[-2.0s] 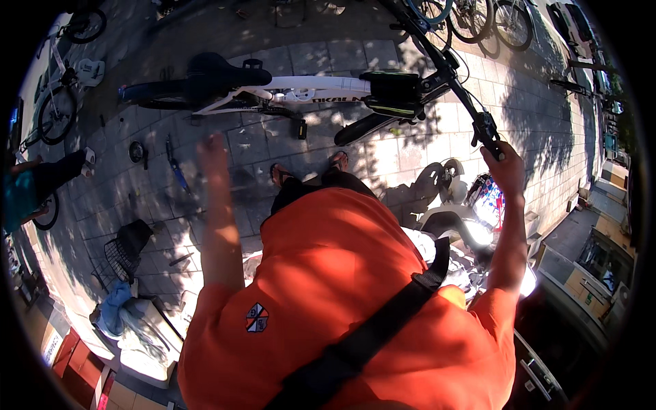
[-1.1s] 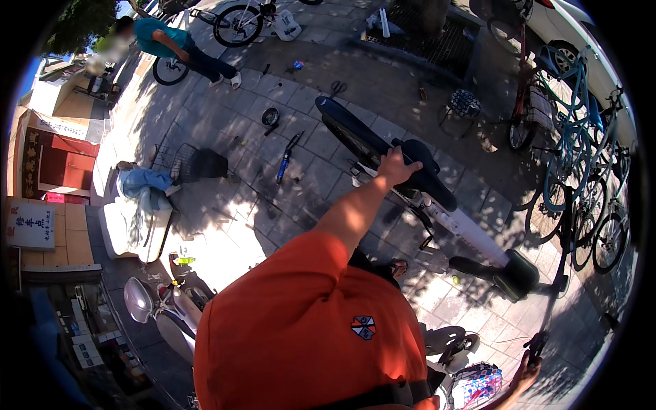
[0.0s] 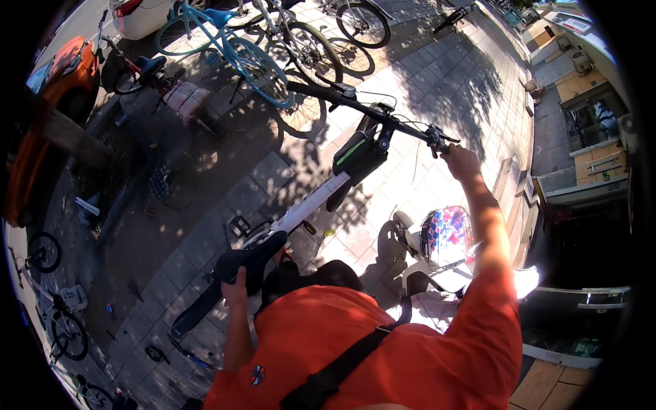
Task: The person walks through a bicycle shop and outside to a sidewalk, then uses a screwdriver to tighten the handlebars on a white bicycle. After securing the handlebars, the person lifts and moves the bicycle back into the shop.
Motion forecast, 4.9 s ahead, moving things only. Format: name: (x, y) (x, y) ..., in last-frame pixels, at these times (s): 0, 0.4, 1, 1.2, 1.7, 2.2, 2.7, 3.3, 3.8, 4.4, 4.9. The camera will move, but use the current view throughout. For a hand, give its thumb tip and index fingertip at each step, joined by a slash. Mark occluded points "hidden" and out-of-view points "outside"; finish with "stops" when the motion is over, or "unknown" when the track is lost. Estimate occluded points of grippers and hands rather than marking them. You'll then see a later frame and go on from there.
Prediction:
white mountain bike with black frame bag: (313, 203) (350, 157) (408, 98) (414, 83) (418, 56) (434, 53) (444, 46) (446, 37) (447, 36) (429, 44) (454, 40)
left hand: (243, 268)/(233, 267) (271, 234)/(261, 236) (305, 175)/(294, 186) (324, 150)/(316, 159) (358, 115)/(351, 123) (390, 91)/(380, 96) (421, 69)/(411, 72) (424, 52)/(415, 57) (414, 42)/(406, 49) (447, 141)/(446, 145) (425, 115)/(418, 121)
right hand: (443, 155)/(452, 154) (449, 134)/(454, 134) (456, 89)/(455, 88) (449, 77)/(454, 78) (464, 64)/(464, 64) (475, 71)/(475, 68) (481, 67)/(482, 65) (483, 49)/(483, 50) (476, 32)/(476, 33) (471, 22)/(472, 23) (442, 60)/(438, 59)

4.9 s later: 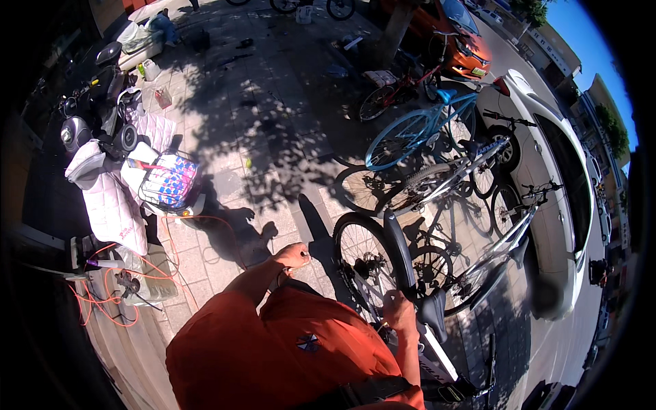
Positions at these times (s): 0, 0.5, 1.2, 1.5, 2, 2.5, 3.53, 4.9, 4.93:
yellow-handled screwdriver: hidden (347, 195) (305, 97) (307, 70) (293, 32) (306, 17) (322, 0) (312, 0) (312, 1)
left hand: (309, 258)/(305, 251) (270, 233)/(266, 235) (263, 189)/(263, 196) (241, 115)/(239, 119) (247, 80)/(246, 87) (260, 56)/(256, 62) (280, 22)/(277, 26) outside/(311, 2) outside/(311, 2)
right hand: (389, 301)/(391, 296) (351, 184)/(351, 186) (310, 91)/(311, 98) (312, 67)/(310, 72) (296, 31)/(296, 35) (315, 33)/(314, 35) outside/(322, 2) (345, 1)/(346, 3) (345, 1)/(346, 3)

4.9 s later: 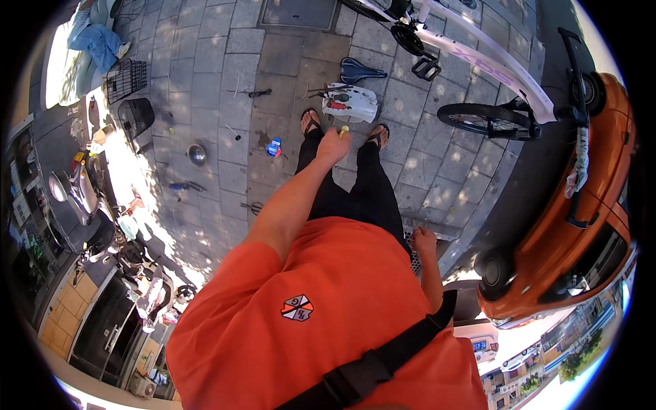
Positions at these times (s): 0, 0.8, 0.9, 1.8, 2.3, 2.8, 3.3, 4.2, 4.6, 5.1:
white and pink bicycle with plastic-wrapped saddle: (472, 54) (472, 54) (472, 54) (472, 54) (486, 64) (473, 55) (480, 56) (482, 60) (484, 61) (480, 51)
yellow-handled screwdriver: (343, 130) (329, 109) (330, 108) hidden hidden hidden hidden hidden hidden hidden
left hand: (347, 132)/(337, 132) (330, 111)/(328, 111) (331, 111)/(328, 111) (340, 113)/(334, 112) (284, 151)/(281, 149) (309, 202)/(308, 200) (335, 238)/(338, 240) (550, 206)/(553, 186) (570, 212)/(574, 194) (554, 207)/(555, 196)
right hand: (415, 228)/(412, 230) (397, 244)/(392, 244) (397, 244)/(393, 245) (479, 236)/(478, 233) (568, 175)/(569, 188) (559, 171)/(562, 166) (554, 168)/(559, 164) (562, 174)/(554, 169) (565, 172)/(557, 169) (577, 134)/(570, 131)

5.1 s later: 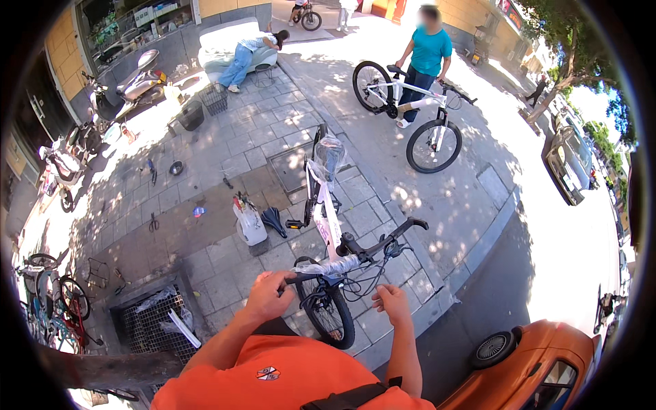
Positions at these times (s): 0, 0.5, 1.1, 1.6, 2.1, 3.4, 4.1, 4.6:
white and pink bicycle with plastic-wrapped saddle: (326, 215) (317, 209) (309, 210) (305, 191) (302, 186) (303, 131) (298, 109) (291, 105)
left hand: (287, 287)/(292, 276) (236, 262)/(242, 255) (214, 232)/(218, 227) (215, 202)/(217, 200) (222, 196)/(222, 196) (235, 120)/(231, 122) (231, 83)/(227, 86) (228, 76)/(218, 75)
right hand: (380, 286)/(376, 288) (423, 248)/(438, 244) (392, 234)/(392, 232) (388, 204)/(382, 201) (381, 180)/(374, 179) (349, 121)/(342, 119) (328, 98)/(325, 97) (300, 94)/(299, 96)

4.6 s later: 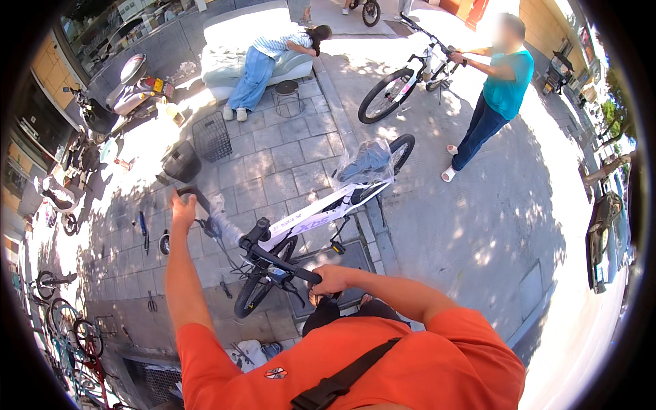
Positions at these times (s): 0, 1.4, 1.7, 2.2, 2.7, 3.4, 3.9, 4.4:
white and pink bicycle with plastic-wrapped saddle: (313, 215) (316, 227) (331, 223) (357, 216) (337, 223) (245, 231) (184, 242) (140, 252)
left hand: (187, 200)/(172, 192) (243, 354)/(247, 351) (241, 361)/(249, 366) (262, 349)/(267, 356) (222, 338)/(233, 348) (155, 310)/(163, 319) (125, 303)/(128, 311) (105, 306)/(107, 314)
right hand: (316, 291)/(315, 288) (372, 168)/(378, 150) (389, 152)/(395, 133) (403, 144)/(411, 144) (395, 167)/(403, 170) (337, 181)/(355, 185) (273, 192)/(299, 195) (210, 213)/(237, 214)

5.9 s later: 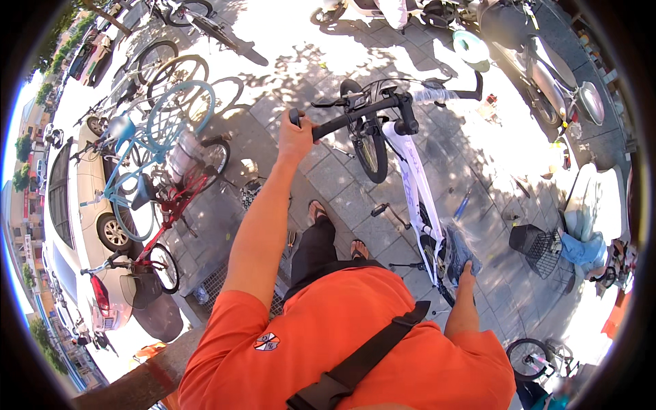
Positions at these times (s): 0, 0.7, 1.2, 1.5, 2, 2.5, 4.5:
white and pink bicycle with plastic-wrapped saddle: (415, 179) (333, 59) (295, 25) (277, 7) outside outside outside
left hand: (308, 119)/(303, 118) (249, 34)/(247, 35) (225, 12)/(224, 13) (218, 1)/(216, 3) outside outside outside
right hand: (473, 262)/(474, 277) (413, 142)/(418, 169) (355, 80)/(369, 101) (323, 47)/(336, 63) outside outside outside

